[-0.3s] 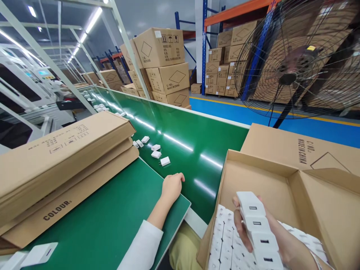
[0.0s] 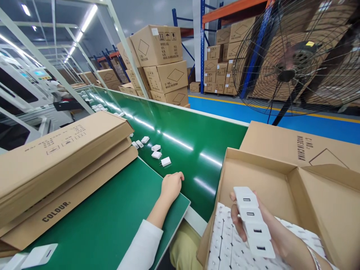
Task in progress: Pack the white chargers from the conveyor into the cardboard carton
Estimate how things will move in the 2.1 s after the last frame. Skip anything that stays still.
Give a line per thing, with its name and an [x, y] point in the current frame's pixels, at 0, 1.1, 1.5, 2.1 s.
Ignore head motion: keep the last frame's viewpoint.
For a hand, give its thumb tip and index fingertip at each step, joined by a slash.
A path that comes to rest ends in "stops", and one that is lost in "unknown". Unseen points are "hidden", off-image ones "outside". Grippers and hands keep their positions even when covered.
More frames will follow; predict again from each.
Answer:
stack of four white chargers: [253, 222] [243, 210] stops
white charger: [166, 161] [172, 166] [166, 160] [189, 173]
white charger: [156, 154] [156, 154] [162, 152] [185, 170]
left hand: [178, 177]/[183, 181] [169, 170]/[168, 164] [160, 160]/[163, 157] [189, 176]/[189, 166]
right hand: [249, 191]/[231, 208] [242, 196]/[240, 199] [239, 197]/[242, 206] [238, 196]/[238, 206]

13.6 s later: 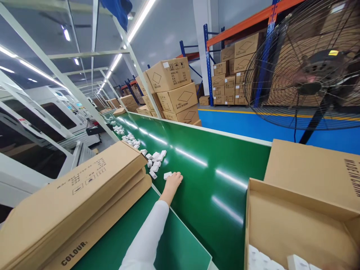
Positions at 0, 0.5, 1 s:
pair of white chargers: hidden [228, 226] [265, 267]
left hand: [176, 180]/[181, 178] [223, 213]/[227, 217] [246, 236]/[268, 255]

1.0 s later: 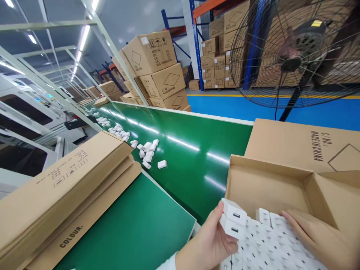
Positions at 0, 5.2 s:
left hand: [220, 200]/[237, 212] [169, 189]/[173, 184]
right hand: [283, 216]/[280, 219] [231, 186]/[227, 185]

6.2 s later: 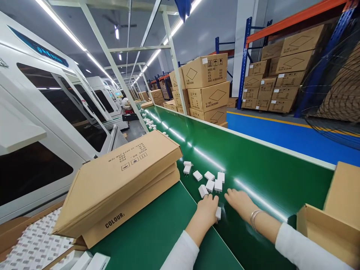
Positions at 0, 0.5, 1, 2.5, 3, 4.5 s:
pair of white chargers: [218, 214] [221, 213] [236, 221] outside outside hidden
pair of white chargers: hidden [225, 186] [246, 224] hidden hidden hidden
pair of white chargers: hidden hidden hidden [228, 201] outside hidden
left hand: [216, 221]/[217, 202] [218, 220]/[220, 207] [236, 241]/[234, 216] [234, 208]/[226, 203] outside [318, 244]/[319, 245]
right hand: [223, 202]/[224, 198] [227, 195]/[224, 192] [249, 235]/[241, 221] outside outside outside

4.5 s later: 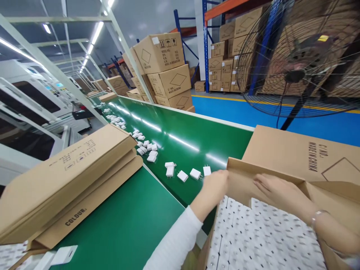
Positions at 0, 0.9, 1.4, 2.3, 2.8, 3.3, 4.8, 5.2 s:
pair of white chargers: [182, 176] [173, 169] [190, 193] [205, 224] hidden hidden hidden hidden
pair of white chargers: [201, 173] [198, 175] [208, 202] [226, 226] [241, 187] hidden hidden hidden
white charger: hidden [177, 178] [177, 178] [177, 178] [177, 178] [177, 178] [152, 157] [152, 163]
white charger: hidden hidden [157, 168] [157, 168] [157, 168] [157, 168] [156, 173] [140, 168]
left hand: [224, 179]/[227, 180] [176, 173]/[172, 171] [196, 202]/[195, 190] [210, 234]/[210, 215] [228, 193]/[234, 184] [217, 178]/[226, 176] [167, 177]/[171, 173] [152, 167]/[151, 167]
right hand: [255, 181]/[258, 187] [199, 180]/[201, 175] [205, 209]/[202, 196] [222, 231]/[214, 211] [240, 194]/[241, 187] [234, 179]/[231, 180] [176, 157]/[178, 154] [163, 172]/[166, 171]

